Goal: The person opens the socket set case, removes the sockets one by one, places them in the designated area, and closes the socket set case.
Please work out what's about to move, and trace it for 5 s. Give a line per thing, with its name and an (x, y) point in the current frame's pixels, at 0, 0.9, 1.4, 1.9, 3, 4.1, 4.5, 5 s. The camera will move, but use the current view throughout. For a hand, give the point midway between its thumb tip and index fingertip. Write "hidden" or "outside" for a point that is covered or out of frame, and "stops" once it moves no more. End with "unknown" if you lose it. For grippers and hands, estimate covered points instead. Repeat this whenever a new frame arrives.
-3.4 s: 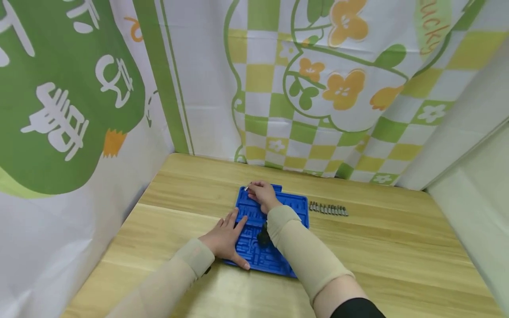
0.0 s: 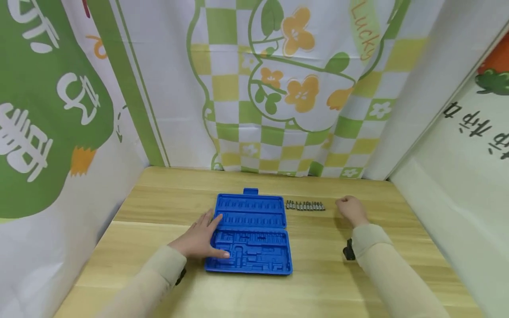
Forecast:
blue plastic socket set case: (251, 231) (251, 231) (251, 231) (249, 230) (248, 224) (250, 221) (250, 217) (249, 223)
left hand: (227, 231) (218, 218) (229, 195) (231, 191) (226, 193) (227, 190) (227, 190) (221, 204)

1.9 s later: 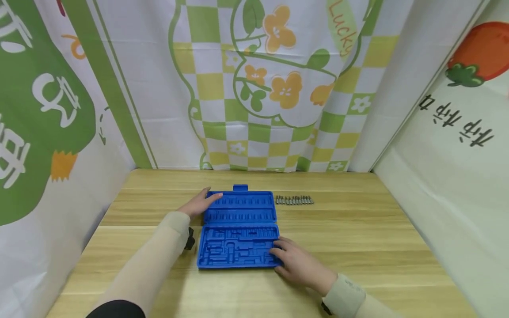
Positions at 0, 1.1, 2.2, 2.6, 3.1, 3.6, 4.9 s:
blue plastic socket set case: (239, 227) (239, 221) (241, 218) (241, 214) (239, 220) (237, 222) (236, 214)
left hand: (220, 189) (215, 191) (216, 188) (216, 188) (211, 203) (209, 216) (233, 222)
right hand: (276, 257) (279, 233) (278, 243) (275, 234) (276, 224) (278, 221) (248, 222)

